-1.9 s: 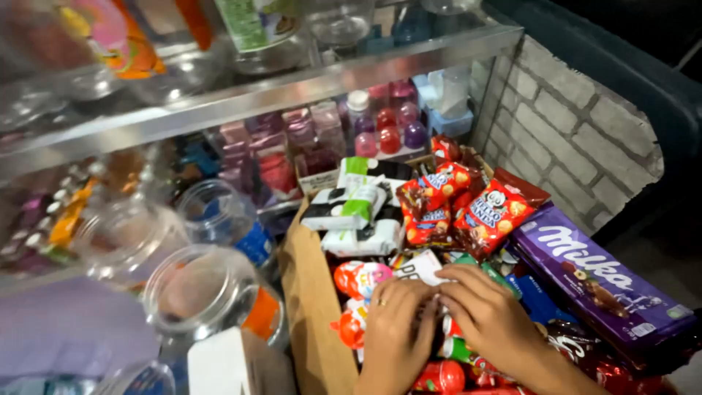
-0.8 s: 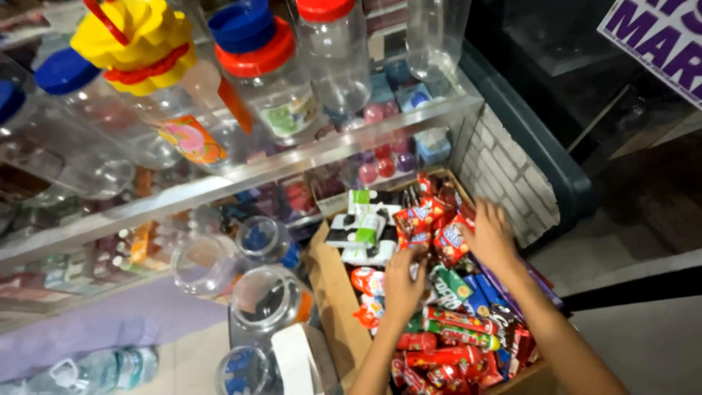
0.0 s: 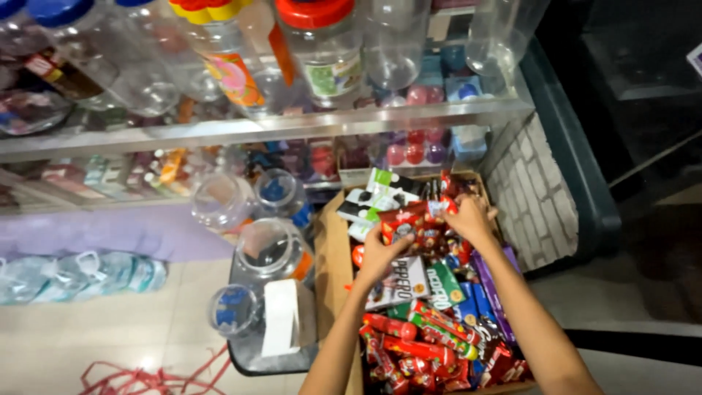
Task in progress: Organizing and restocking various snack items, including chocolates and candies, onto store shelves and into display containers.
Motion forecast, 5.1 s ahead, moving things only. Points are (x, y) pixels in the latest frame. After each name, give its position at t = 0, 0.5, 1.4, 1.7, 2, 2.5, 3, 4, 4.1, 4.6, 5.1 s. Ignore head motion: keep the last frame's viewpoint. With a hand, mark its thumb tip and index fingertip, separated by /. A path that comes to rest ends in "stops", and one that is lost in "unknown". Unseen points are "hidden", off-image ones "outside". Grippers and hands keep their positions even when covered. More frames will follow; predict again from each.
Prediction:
stack of red Hello Panda packets: (408, 223) (429, 234) (399, 216) (396, 217) (393, 235) (241, 244) (53, 317) outside outside outside outside
red Hello Panda packet: (441, 208) (447, 211) (458, 216) (466, 201) (428, 221) (238, 227) hidden hidden hidden hidden outside
left hand: (411, 237)/(404, 223) (433, 242)/(435, 223) (399, 216)/(399, 208) (386, 216)/(398, 212) (379, 237)/(387, 217) (186, 252)/(211, 231) outside outside outside outside outside
right hand: (440, 214)/(457, 204) (446, 209)/(443, 203) (462, 223)/(468, 223) (480, 197)/(480, 193) (426, 198)/(418, 190) (222, 250)/(238, 197) (17, 346)/(16, 290) outside outside outside outside

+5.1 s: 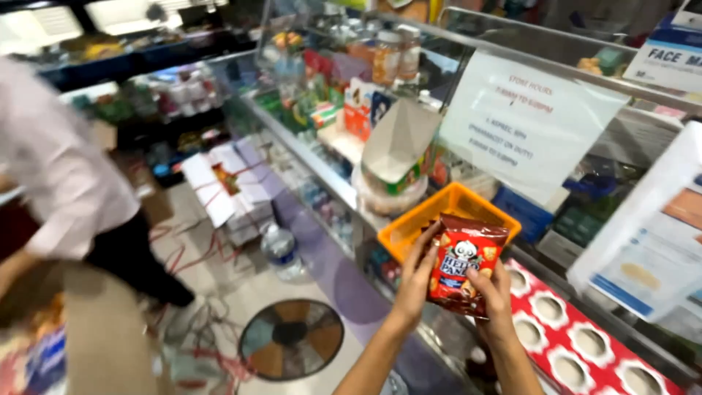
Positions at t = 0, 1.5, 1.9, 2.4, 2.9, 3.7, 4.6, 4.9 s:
stack of red Hello Panda packets: (465, 266) (392, 106) (411, 131) (412, 144) (415, 148) (413, 146) (405, 153) (405, 153)
red Hello Panda packet: (483, 225) (439, 134) (442, 122) hidden hidden hidden hidden hidden
left hand: (434, 247)/(439, 226) (380, 99)/(382, 88) (401, 117)/(409, 102) (400, 134)/(408, 115) (405, 156)/(418, 124) (409, 171)/(426, 127) (397, 184)/(406, 159) (402, 214)/(410, 205)
right hand: (473, 270)/(471, 246) (447, 136)/(454, 129) (445, 138)/(449, 117) (430, 149)/(435, 141) (435, 152)/(436, 143) (455, 155)/(467, 153) (487, 294)/(513, 266) (468, 265)/(495, 245)

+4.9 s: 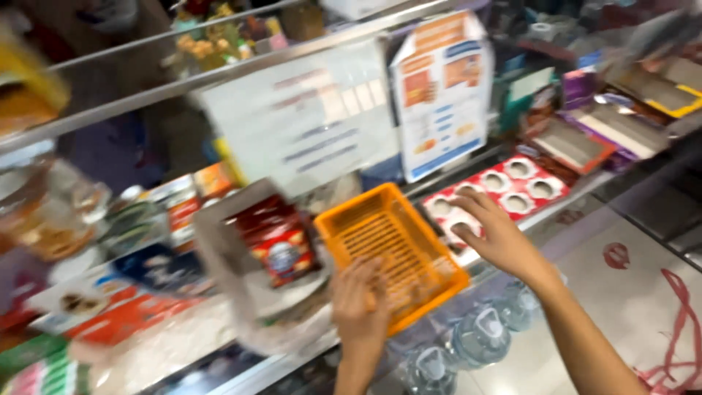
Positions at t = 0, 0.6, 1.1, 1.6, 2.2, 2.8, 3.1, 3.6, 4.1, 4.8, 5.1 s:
left hand: (383, 277)/(376, 262) (653, 266)/(642, 269) outside outside outside outside outside outside outside outside outside
right hand: (456, 230)/(453, 198) outside outside outside outside outside outside outside outside outside outside

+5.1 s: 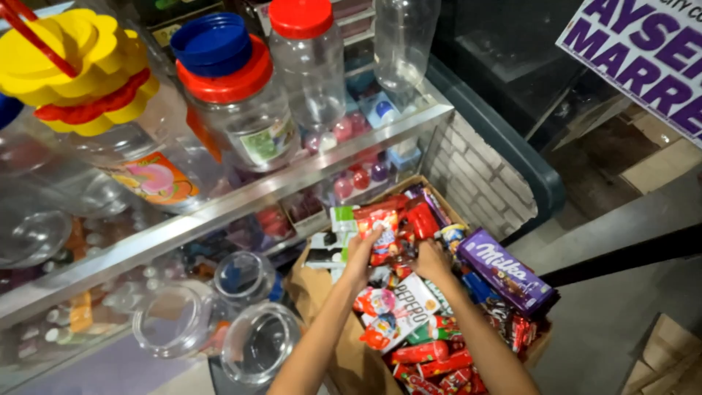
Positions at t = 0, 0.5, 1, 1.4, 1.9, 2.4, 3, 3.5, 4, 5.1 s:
red Hello Panda packet: (378, 234) (393, 223) (364, 217) (377, 233) (352, 233) (357, 254) outside outside outside hidden
red Hello Panda packet: (406, 255) (415, 221) (375, 213) (399, 222) (371, 223) (380, 244) outside outside outside hidden
red Hello Panda packet: (422, 221) (422, 217) (422, 214) (415, 204) (387, 211) (398, 227) (142, 366) outside outside hidden
red Hello Panda packet: hidden hidden hidden hidden (408, 211) (428, 214) hidden hidden hidden hidden
left hand: (379, 229)/(383, 226) (391, 219)/(397, 219) (356, 212)/(364, 205) (371, 215)/(383, 212) (343, 218)/(358, 215) (347, 234)/(363, 226) outside/(82, 394) outside outside unknown
right hand: (413, 256)/(416, 250) (414, 229)/(417, 212) (414, 230)/(430, 213) (424, 211)/(425, 205) (403, 220)/(405, 198) (432, 209)/(418, 206) (116, 394)/(142, 320) outside outside unknown

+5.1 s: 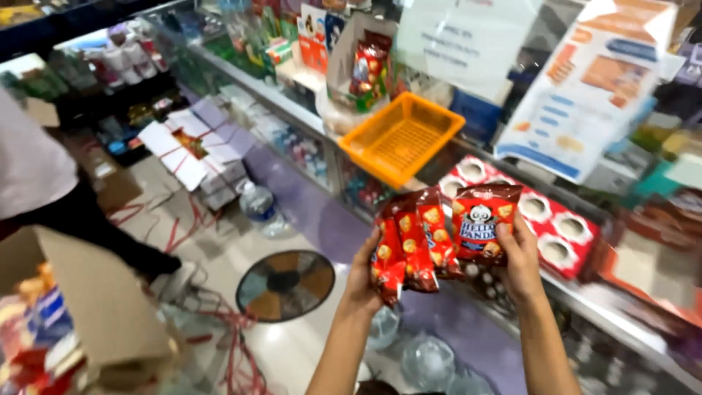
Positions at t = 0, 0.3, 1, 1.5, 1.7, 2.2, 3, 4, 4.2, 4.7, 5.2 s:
red Hello Panda packet: (387, 255) (348, 188) (329, 117) (332, 134) (334, 134) (339, 141) (344, 141) (330, 96) (341, 110) (339, 111) (359, 112)
red Hello Panda packet: (415, 246) (371, 179) (350, 121) (351, 143) (352, 142) (356, 152) (362, 151) (351, 100) (364, 112) (361, 116) (382, 112)
red Hello Panda packet: (440, 235) (388, 165) (348, 98) (341, 125) (339, 125) (347, 136) (357, 138) (375, 82) (369, 78) (380, 87) (363, 77)
red Hello Panda packet: (483, 224) (439, 164) (375, 70) (372, 68) (369, 67) (368, 80) (363, 74) hidden hidden (347, 56) (347, 56)
left hand: (374, 231)/(401, 221) (339, 167)/(367, 162) (330, 104)/(351, 109) (340, 119)/(358, 130) (341, 119)/(361, 128) (349, 127)/(364, 139) (354, 126)/(369, 137) (335, 79)/(361, 89) (346, 93)/(368, 102) (344, 94)/(369, 105) (363, 99)/(379, 108)
right hand: (500, 226)/(490, 208) (457, 175)/(462, 162) (412, 112)/(435, 94) (418, 97)/(434, 91) (413, 91)/(429, 84) (418, 105)/(427, 87) (420, 98)/(409, 87) (409, 96)/(417, 92) (419, 94)/(411, 82) (422, 90)/(414, 90) (414, 70)/(406, 58)

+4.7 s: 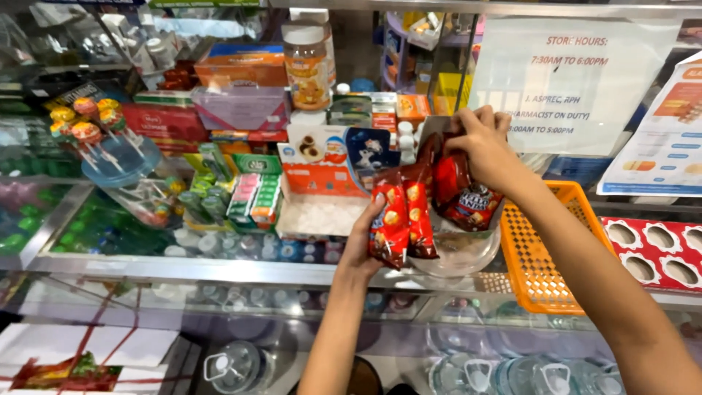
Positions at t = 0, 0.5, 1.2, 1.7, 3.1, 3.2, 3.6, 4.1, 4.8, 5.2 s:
red Hello Panda packet: (388, 222) (417, 211) (445, 200) (440, 220) (453, 223) (453, 223) (453, 223) (453, 223) hidden hidden
red Hello Panda packet: (419, 214) (446, 198) (517, 199) (526, 196) (528, 181) (524, 176) (489, 190) (479, 181) (466, 173) (481, 174)
red Hello Panda packet: (453, 176) (472, 180) (472, 180) (472, 180) (472, 180) hidden hidden hidden hidden hidden
left hand: (380, 198)/(406, 194) (410, 194)/(424, 192) (451, 193)/(424, 169) (455, 222)/(420, 190) (458, 160)/(452, 141) (464, 151)/(453, 141) (460, 183)/(471, 160) (460, 176)/(467, 130) (486, 203)/(490, 162) (481, 208)/(480, 169)
right hand: (461, 152)/(448, 154) (470, 138)/(449, 127) (520, 218)/(518, 203) (532, 210)/(537, 187) (525, 199)/(532, 181) (527, 192)/(539, 175) (495, 206)/(494, 185) (499, 169)/(529, 139) (491, 183)/(488, 144) (504, 167)/(508, 133)

